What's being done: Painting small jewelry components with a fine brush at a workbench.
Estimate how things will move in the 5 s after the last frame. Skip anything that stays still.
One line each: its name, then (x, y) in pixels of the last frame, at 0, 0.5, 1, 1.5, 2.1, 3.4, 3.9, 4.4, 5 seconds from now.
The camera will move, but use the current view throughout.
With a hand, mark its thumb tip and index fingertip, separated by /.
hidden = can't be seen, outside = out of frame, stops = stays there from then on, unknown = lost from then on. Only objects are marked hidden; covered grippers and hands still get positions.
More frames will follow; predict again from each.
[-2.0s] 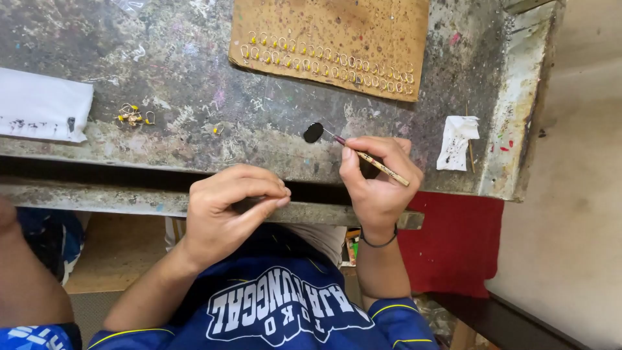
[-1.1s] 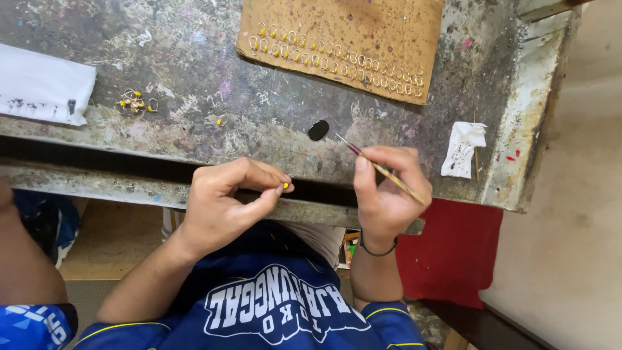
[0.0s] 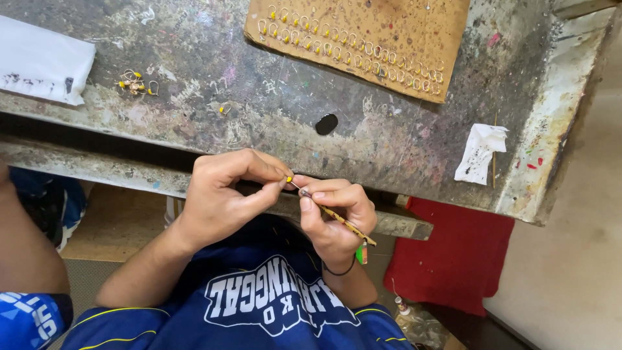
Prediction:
fine brush with a wooden handle: (338, 218) (338, 218) (337, 219) (338, 220) (338, 219) (338, 219) (376, 213) (387, 159) (398, 195)
right hand: (300, 196)/(314, 202) (300, 196)/(313, 202) (298, 195)/(312, 201) (300, 197)/(313, 203) (300, 199)/(314, 203) (301, 198)/(313, 203) (337, 187)/(348, 190) (356, 137)/(359, 137) (366, 170)/(373, 168)

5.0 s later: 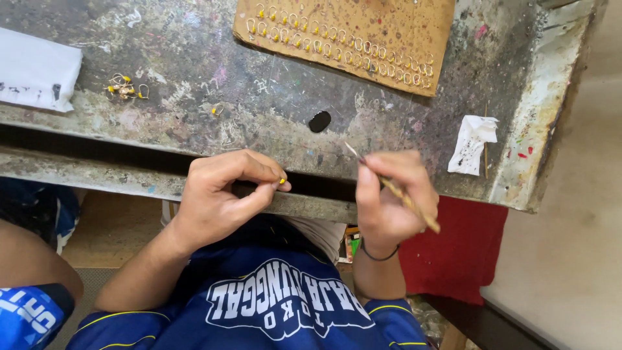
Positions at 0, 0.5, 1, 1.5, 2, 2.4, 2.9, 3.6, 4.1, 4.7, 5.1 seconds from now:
fine brush with a wooden handle: (394, 190) (338, 215) (336, 214) (335, 214) (335, 214) (335, 215) (334, 215) (385, 175) (372, 157) (363, 226) (333, 218)
right hand: (361, 166)/(368, 164) (295, 198)/(311, 202) (294, 197)/(307, 200) (295, 196)/(308, 200) (296, 196)/(309, 199) (295, 197)/(309, 200) (295, 197)/(309, 201) (361, 147)/(368, 149) (347, 136)/(352, 138) (330, 207)/(338, 207) (297, 202)/(313, 206)

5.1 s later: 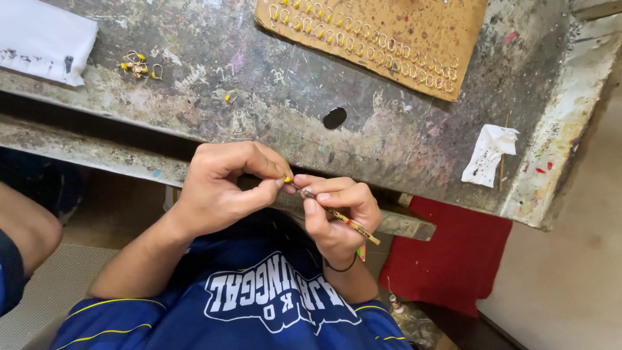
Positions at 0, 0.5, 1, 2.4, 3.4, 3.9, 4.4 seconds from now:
fine brush with a wooden handle: (340, 217) (340, 214) (340, 214) (340, 215) (369, 231) (482, 202) (472, 231)
small gold earring with a yellow charm: (288, 179) (288, 178) (288, 179) (288, 180) (289, 178) (321, 164) (445, 50)
left hand: (285, 178)/(283, 179) (286, 178)/(284, 177) (286, 178)/(285, 177) (285, 177)/(285, 177) (284, 176)/(286, 175) (312, 167)/(315, 160) (447, 32)/(441, 39)
right hand: (304, 198)/(321, 202) (303, 195)/(318, 200) (302, 194)/(317, 199) (302, 197)/(318, 200) (335, 205)/(353, 209) (481, 176)/(487, 185) (466, 205)/(469, 210)

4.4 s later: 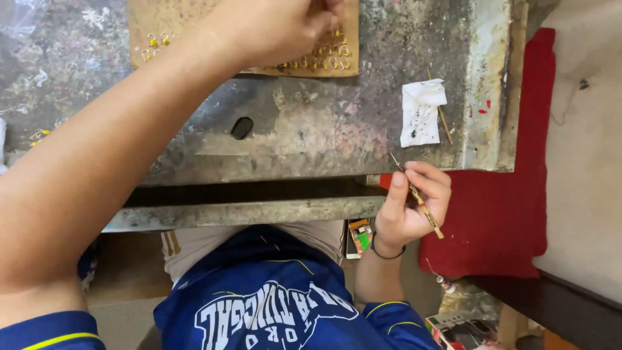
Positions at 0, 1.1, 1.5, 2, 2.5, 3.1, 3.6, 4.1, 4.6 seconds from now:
fine brush with a wooden handle: (418, 197) (419, 195) (417, 195) (317, 173) (296, 143) (299, 144) (281, 224) (270, 223) (268, 222)
small gold earring with a yellow charm: hidden hidden (131, 143) (183, 197) (211, 202) (217, 195) stops
right hand: (403, 173)/(410, 177) (399, 174)/(408, 173) (399, 170)/(409, 172) (295, 155)/(293, 156) (273, 132)/(271, 132) (274, 132)/(273, 132) (253, 206)/(261, 206) (238, 206)/(251, 213) (236, 204)/(248, 212)

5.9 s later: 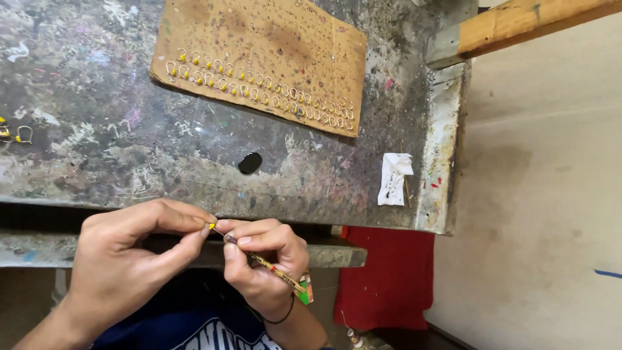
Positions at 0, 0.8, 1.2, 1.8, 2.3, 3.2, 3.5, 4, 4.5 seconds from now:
fine brush with a wooden handle: (264, 263) (266, 264) (272, 265) (273, 267) (273, 261) (271, 259) (272, 256) (279, 263) (400, 233)
left hand: (205, 232)/(198, 241) (208, 229)/(200, 235) (205, 229)/(201, 235) (208, 226)/(204, 234) (212, 229)/(206, 236) (211, 228)/(205, 235) (211, 223)/(207, 231) (202, 223)/(203, 230) (200, 225)/(198, 234)
right hand: (227, 243)/(244, 250) (230, 242)/(245, 250) (240, 245)/(256, 247) (237, 243)/(253, 248) (235, 240)/(252, 248) (234, 238)/(250, 245) (234, 236)/(251, 243) (246, 243)/(263, 242) (388, 199)/(393, 205)

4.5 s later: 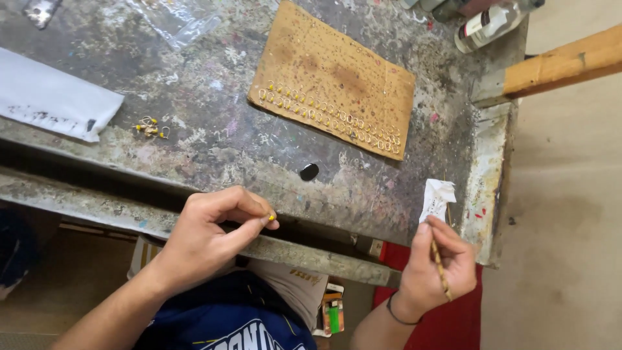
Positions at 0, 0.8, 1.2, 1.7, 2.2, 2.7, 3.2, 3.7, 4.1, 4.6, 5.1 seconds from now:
fine brush with a wooden handle: (437, 258) (430, 253) (361, 206) (359, 204) (341, 269) (321, 255) (320, 255) (320, 254) (320, 254) (322, 255) (365, 212)
right hand: (427, 224)/(431, 230) (416, 225)/(422, 224) (342, 190)/(343, 192) (338, 188)/(339, 188) (322, 253)/(331, 246) (289, 236)/(303, 241) (288, 235)/(302, 241) (289, 235)/(302, 240) (289, 234)/(302, 239) (294, 235)/(307, 238) (343, 191)/(345, 193)

